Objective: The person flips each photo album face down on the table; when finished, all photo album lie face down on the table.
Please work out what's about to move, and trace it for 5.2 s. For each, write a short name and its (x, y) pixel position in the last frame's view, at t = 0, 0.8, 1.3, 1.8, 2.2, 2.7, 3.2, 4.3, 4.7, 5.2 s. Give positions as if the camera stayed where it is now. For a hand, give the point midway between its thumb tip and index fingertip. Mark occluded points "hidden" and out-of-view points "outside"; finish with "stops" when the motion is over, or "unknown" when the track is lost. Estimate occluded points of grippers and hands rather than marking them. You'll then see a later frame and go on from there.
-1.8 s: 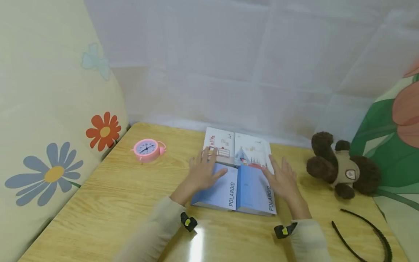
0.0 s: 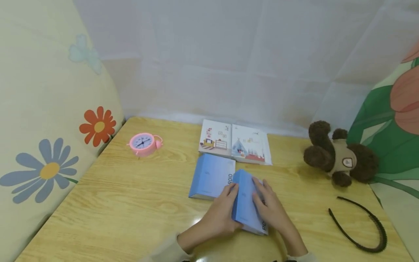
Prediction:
blue Polaroid photo album: (250, 202) (248, 197) (250, 197) (263, 209) (263, 214) stops
blue Polaroid photo album: (213, 177) (213, 177) (213, 177) (213, 177) (213, 177) (213, 177) (216, 178) (213, 196) (207, 196) (207, 193)
left hand: (227, 202) (229, 197) (241, 208) (240, 217) (242, 222) (204, 185) (192, 181) (188, 199) (184, 199) (191, 197)
right hand: (239, 183) (240, 174) (244, 175) (260, 189) (263, 202) (234, 171) (212, 165) (207, 184) (200, 182) (202, 168)

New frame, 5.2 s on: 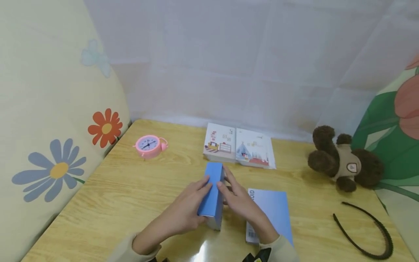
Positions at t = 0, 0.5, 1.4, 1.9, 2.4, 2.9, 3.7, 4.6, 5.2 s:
blue Polaroid photo album: (212, 195) (213, 195) (219, 206) stops
white illustrated album with blue spine: (255, 148) (255, 148) (255, 148) (255, 148) (254, 149) (257, 156) (249, 159) (259, 156) (262, 155)
left hand: (196, 199) (200, 203) (198, 214) (222, 160) (228, 152) (231, 159) (223, 155) (240, 154) (242, 165)
right hand: (207, 170) (208, 170) (219, 197) (244, 146) (243, 136) (242, 146) (239, 146) (252, 133) (259, 137)

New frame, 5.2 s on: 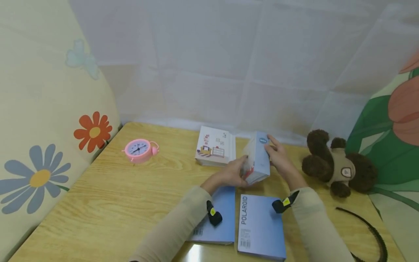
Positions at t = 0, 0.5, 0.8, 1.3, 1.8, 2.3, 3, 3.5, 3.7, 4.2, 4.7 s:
white illustrated album with blue spine: (256, 159) (257, 172) stops
white illustrated album with beige spine: (215, 146) (215, 146) (215, 146) (216, 148) (216, 148) (215, 154) (208, 162) (210, 155) (217, 153) stops
left hand: (235, 170) (235, 183) (226, 164) (194, 152) (194, 154) (191, 160) (185, 166) (191, 155) (201, 153) (203, 165) (203, 165)
right hand: (253, 141) (255, 161) (248, 153) (212, 134) (206, 137) (204, 144) (199, 153) (200, 137) (209, 127) stops

